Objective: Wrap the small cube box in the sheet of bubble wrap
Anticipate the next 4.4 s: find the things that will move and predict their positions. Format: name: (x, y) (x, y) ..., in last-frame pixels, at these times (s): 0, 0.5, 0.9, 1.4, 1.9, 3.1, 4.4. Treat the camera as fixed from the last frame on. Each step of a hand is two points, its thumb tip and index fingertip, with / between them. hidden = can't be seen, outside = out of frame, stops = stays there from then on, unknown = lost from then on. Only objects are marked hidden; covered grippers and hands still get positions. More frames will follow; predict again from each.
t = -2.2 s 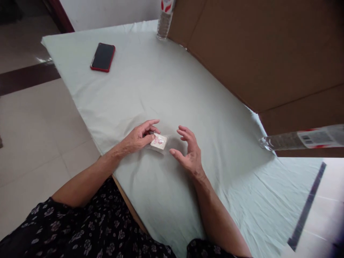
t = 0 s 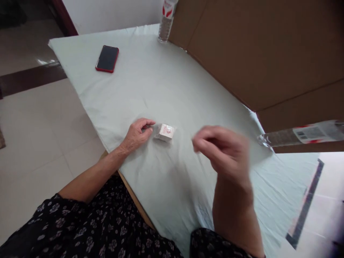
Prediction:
small white cube box with red logo: (166, 132) (165, 131) (165, 134) (166, 140) (162, 145) (163, 140) (163, 140)
left hand: (151, 129)/(155, 125) (163, 135)/(163, 118) (160, 140)/(166, 117) (164, 135)/(167, 126) (158, 127)/(162, 121) (141, 124)/(140, 124) (148, 143)/(151, 135)

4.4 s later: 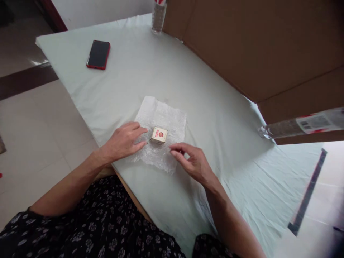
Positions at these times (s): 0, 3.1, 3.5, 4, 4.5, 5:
small white cube box with red logo: (159, 135) (159, 135) (188, 132) (157, 130) stops
sheet of clear bubble wrap: (161, 133) (159, 127) (159, 127) (159, 127) (159, 127) (156, 124)
left hand: (145, 141)/(148, 133) (152, 139)/(157, 121) (150, 148)/(155, 124) (152, 149)/(151, 120) (143, 153)/(148, 133) (143, 144)/(145, 145)
right hand: (168, 153)/(165, 148) (200, 137)/(219, 120) (184, 137)/(189, 123) (156, 137)/(156, 119) (154, 137)/(154, 123) (158, 153)/(158, 145)

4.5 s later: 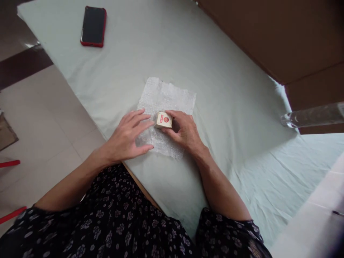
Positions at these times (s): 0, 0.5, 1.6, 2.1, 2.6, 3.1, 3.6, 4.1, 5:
small white cube box with red logo: (164, 120) (164, 121) (162, 129) (158, 130) (157, 128) (155, 126) (164, 132) (163, 130) (164, 136)
sheet of clear bubble wrap: (166, 116) (165, 113) (167, 115) (168, 113) (164, 111) (170, 109) (175, 114) (175, 119) (166, 117)
left hand: (152, 145)/(157, 124) (151, 135)/(153, 137) (161, 124)/(159, 125) (155, 123)/(154, 117) (138, 122)/(134, 112) (149, 121)/(150, 119) (156, 135)/(165, 131) (162, 130)/(163, 130) (162, 134)/(165, 131)
right hand: (163, 128)/(163, 112) (168, 145)/(168, 137) (170, 127)/(171, 129) (161, 136)/(156, 131) (156, 132)/(154, 128) (156, 130)/(155, 130) (167, 138)/(162, 133) (184, 139)/(195, 125) (165, 131)/(177, 107)

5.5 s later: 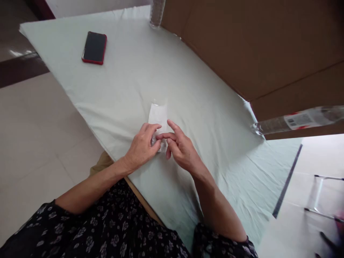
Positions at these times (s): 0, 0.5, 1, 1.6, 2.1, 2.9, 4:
small white cube box with red logo: (160, 144) (160, 142) (160, 143) (157, 146) (158, 136) (160, 138) (159, 140)
sheet of clear bubble wrap: (159, 126) (159, 126) (160, 128) (156, 145) (159, 134) stops
left hand: (157, 139)/(162, 128) (159, 139)/(167, 136) (158, 139)/(163, 135) (155, 142)/(154, 138) (154, 142)/(158, 126) (160, 145)/(164, 130) (162, 140)/(163, 133)
right hand: (168, 139)/(166, 119) (159, 120)/(164, 120) (162, 118)/(162, 122) (161, 152)/(155, 142) (165, 135)/(161, 130) (174, 133)/(171, 129) (162, 137)/(163, 131)

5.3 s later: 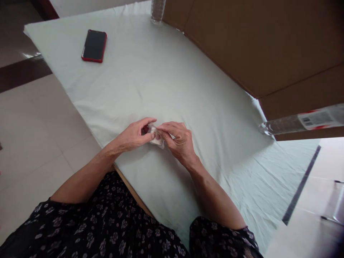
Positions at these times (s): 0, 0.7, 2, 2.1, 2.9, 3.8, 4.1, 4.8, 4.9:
small white cube box with red logo: (156, 137) (159, 135) (159, 135) (158, 134) (157, 132) (164, 125) stops
sheet of clear bubble wrap: (156, 138) (158, 135) (159, 135) (159, 134) (157, 134) (163, 126) stops
left hand: (157, 134)/(157, 122) (157, 132)/(159, 124) (157, 131)/(158, 124) (157, 131)/(159, 127) (157, 130)/(157, 128) (149, 122)/(154, 112) (137, 122)/(139, 113) (158, 132)/(160, 106) (159, 132)/(161, 107)
right hand: (159, 130)/(153, 130) (164, 114)/(162, 116) (161, 116)/(162, 120) (161, 117)/(162, 121) (164, 136)/(158, 132) (174, 129)/(180, 111) (183, 128)/(180, 119) (178, 127)/(176, 121) (174, 127)/(174, 120)

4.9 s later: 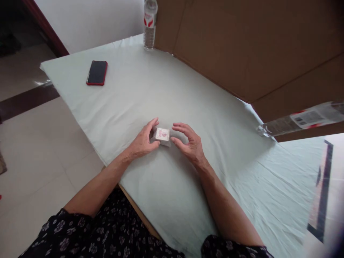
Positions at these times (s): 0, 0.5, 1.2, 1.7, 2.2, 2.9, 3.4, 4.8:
small white cube box with red logo: (162, 135) (163, 136) (163, 137) (159, 151) (160, 149) (163, 142) stops
sheet of clear bubble wrap: (162, 137) (162, 137) (163, 136) (165, 138) (161, 142) (168, 133) (163, 135) (163, 140)
left hand: (157, 142)/(157, 119) (157, 142)/(158, 119) (162, 144)/(161, 119) (162, 140)/(162, 128) (156, 135)/(162, 126) (159, 136)/(155, 129) (146, 121)/(146, 125) (152, 151)/(155, 137)
right hand: (171, 137)/(170, 130) (164, 135)/(163, 133) (169, 120)/(166, 125) (175, 100)/(174, 106) (162, 132)/(167, 131) (171, 125)/(168, 123) (179, 119)/(174, 125) (162, 148)/(162, 134)

